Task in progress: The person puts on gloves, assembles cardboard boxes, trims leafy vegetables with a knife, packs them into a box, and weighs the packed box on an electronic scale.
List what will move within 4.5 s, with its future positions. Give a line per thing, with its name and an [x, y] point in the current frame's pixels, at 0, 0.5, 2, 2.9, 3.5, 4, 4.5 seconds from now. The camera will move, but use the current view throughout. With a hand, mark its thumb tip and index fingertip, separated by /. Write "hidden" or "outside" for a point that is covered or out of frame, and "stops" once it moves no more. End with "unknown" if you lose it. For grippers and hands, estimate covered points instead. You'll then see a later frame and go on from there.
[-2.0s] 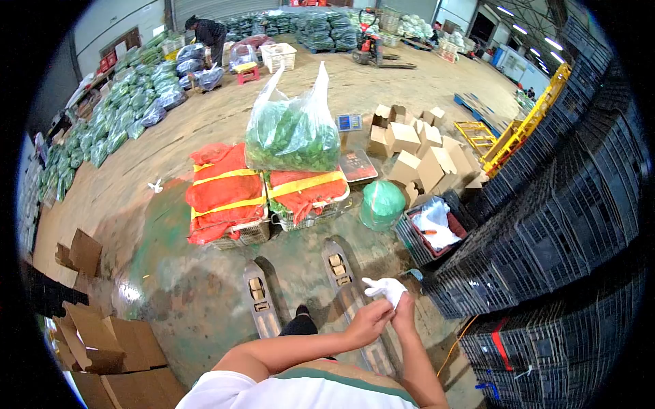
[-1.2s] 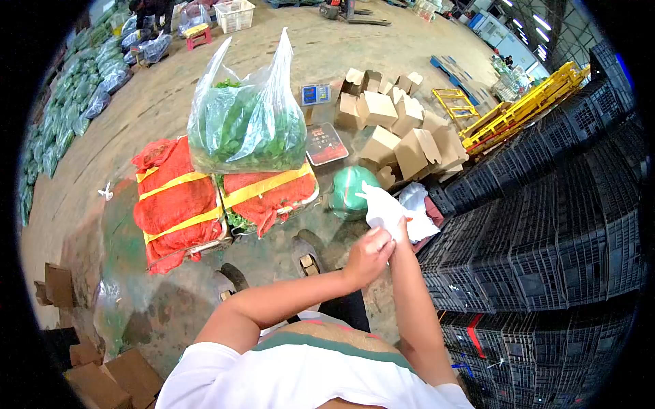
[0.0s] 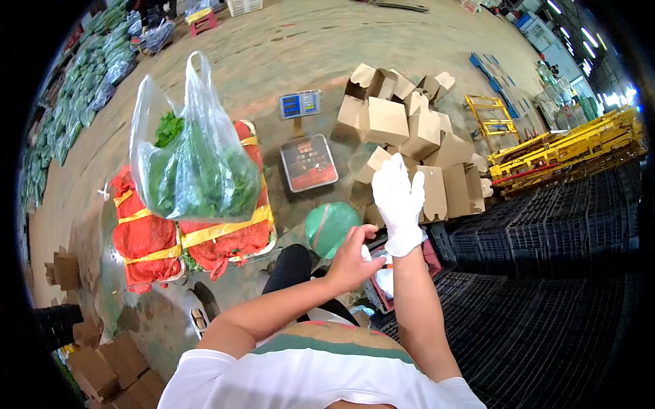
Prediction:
left hand: [383, 259]/[373, 232] [378, 168]/[373, 168] [320, 110]/[320, 108] [317, 142]/[313, 134] [289, 148]/[292, 150] [312, 145]/[314, 147] [311, 150]/[309, 151]
right hand: [422, 173]/[402, 157] [410, 105]/[383, 93] [340, 99]/[340, 99] [320, 138]/[319, 137] [328, 126]/[326, 127] [315, 143]/[314, 142] [314, 146]/[317, 142]

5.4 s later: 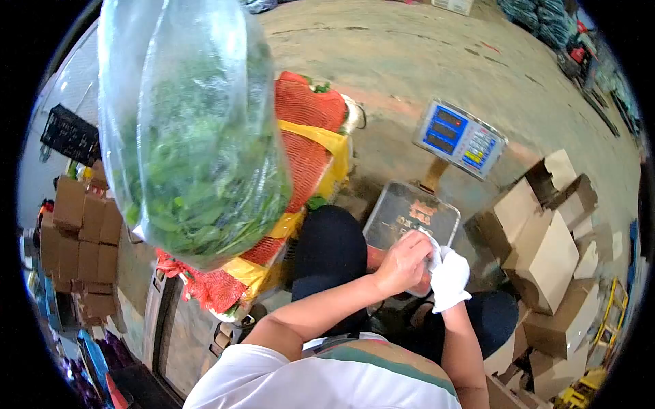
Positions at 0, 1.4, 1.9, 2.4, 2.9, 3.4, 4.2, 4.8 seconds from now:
left hand: [419, 256]/[427, 254] [435, 220]/[425, 222] [443, 180]/[435, 183] [458, 232]/[483, 224] [430, 194]/[438, 178] [420, 167]/[450, 165] [448, 207]/[443, 179] [399, 148]/[420, 154]
right hand: [432, 252]/[434, 258] [405, 268]/[410, 270] [398, 267]/[403, 266] [484, 216]/[481, 218] [439, 228]/[459, 219] [401, 244]/[399, 241] [383, 265]/[388, 262] [529, 318]/[537, 325]

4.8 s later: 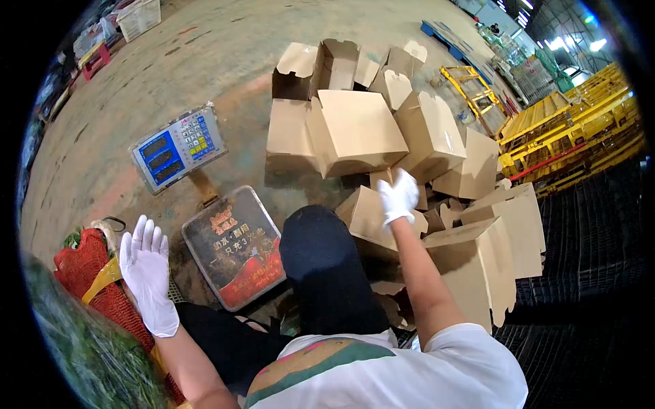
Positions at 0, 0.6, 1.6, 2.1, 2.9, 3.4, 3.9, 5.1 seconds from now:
open brown cardboard box: [375, 218] [373, 207] [237, 238] [240, 231] stops
left hand: [124, 237]/[141, 217] [132, 238]/[143, 225] [209, 379]/[209, 371] [223, 406]/[208, 400] [199, 245]/[195, 225] [225, 293]/[218, 270] [236, 343]/[230, 324] [231, 361]/[227, 346]
right hand: [383, 186]/[397, 180] [416, 179]/[411, 181] [185, 247]/[190, 236] [189, 230]/[185, 228] [355, 340]/[347, 344] [358, 359]/[351, 361] [397, 373]/[386, 384] [395, 373]/[392, 380]

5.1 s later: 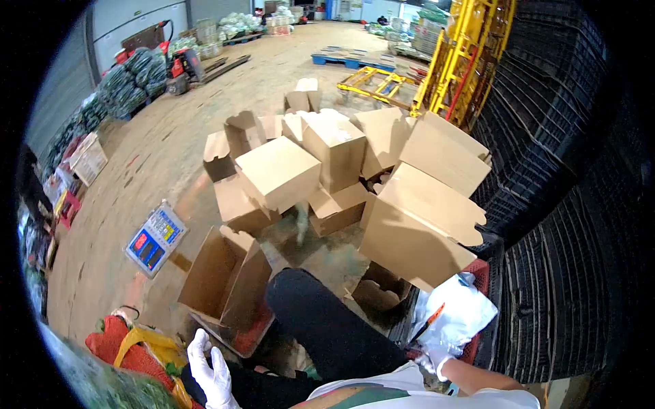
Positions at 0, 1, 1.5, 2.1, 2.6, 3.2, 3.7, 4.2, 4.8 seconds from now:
clear plastic bag of leafy greens: [107, 383] [107, 383] [107, 383] [116, 402] outside hidden outside outside outside
left hand: [211, 352]/[200, 334] [227, 337]/[206, 319] [205, 333]/[181, 319] [162, 403]/[148, 398] outside unknown
right hand: [421, 349]/[420, 357] [243, 249]/[250, 247] [230, 245]/[235, 245] [207, 297]/[206, 297] [210, 309]/[212, 311] [194, 335]/[195, 336] outside outside outside

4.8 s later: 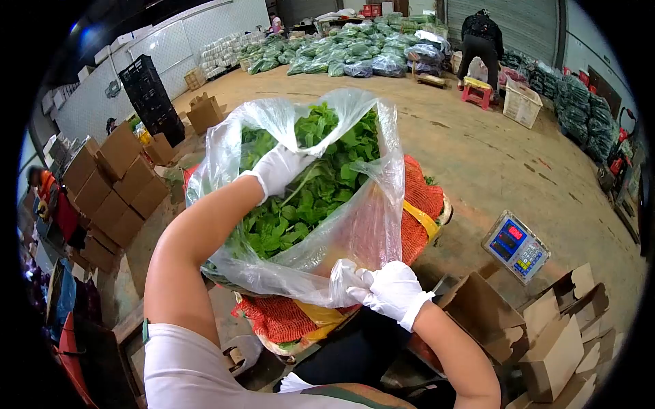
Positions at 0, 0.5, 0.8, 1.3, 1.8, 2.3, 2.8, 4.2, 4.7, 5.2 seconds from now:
clear plastic bag of leafy greens: [302, 199] [302, 196] [307, 201] [295, 197] [312, 182] stops
bunch of leafy greens: hidden [322, 177] [305, 160] [243, 127] [514, 254] [483, 361] [475, 354] [446, 362] [454, 375] [469, 391]
left hand: [283, 189]/[311, 155] [311, 180]/[318, 170] [280, 148]/[292, 139] [208, 108]/[227, 106] [504, 218]/[510, 201] [478, 353]/[486, 346] [469, 356]/[474, 353] [467, 348]/[469, 341] [473, 362]/[475, 354] [492, 385]/[497, 379]
right hand: [354, 292]/[367, 280] [359, 297]/[376, 289] [359, 305]/[380, 301] [368, 326]/[368, 299] [543, 307]/[529, 271] [494, 376]/[505, 364] [464, 370]/[481, 362] outside outside outside

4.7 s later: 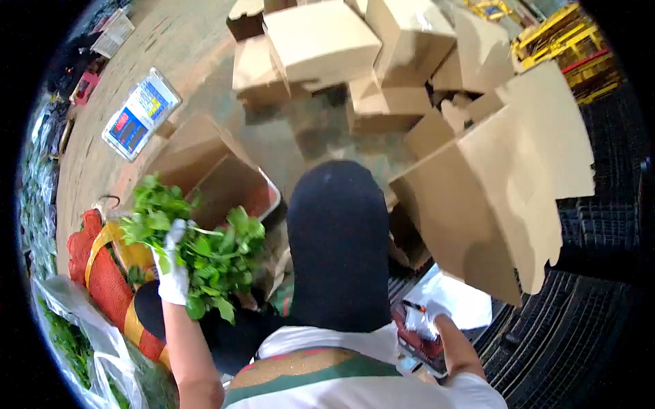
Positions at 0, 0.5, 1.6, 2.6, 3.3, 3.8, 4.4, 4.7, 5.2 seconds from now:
bunch of leafy greens: [200, 251] [235, 221] [246, 252] [255, 253] [254, 250] [242, 273] [250, 259] [236, 251] [150, 173]
knife with orange handle: [414, 306] [440, 344] [253, 231] hidden [324, 222] [286, 208] [296, 233] [319, 210] [313, 213]
left hand: [179, 230]/[179, 218] [230, 187]/[236, 169] [253, 226]/[252, 210] [277, 236]/[280, 231] [259, 224]/[265, 213] [252, 240]/[263, 235] [268, 241]/[276, 222] [235, 230]/[239, 215] [177, 166]/[182, 163]
right hand: [423, 313]/[427, 312] [429, 350]/[435, 351] [248, 253]/[255, 240] [307, 253]/[313, 250] [312, 239]/[317, 233] [291, 239]/[298, 227] [276, 235]/[282, 231] [299, 215]/[301, 218] [293, 221]/[292, 222]

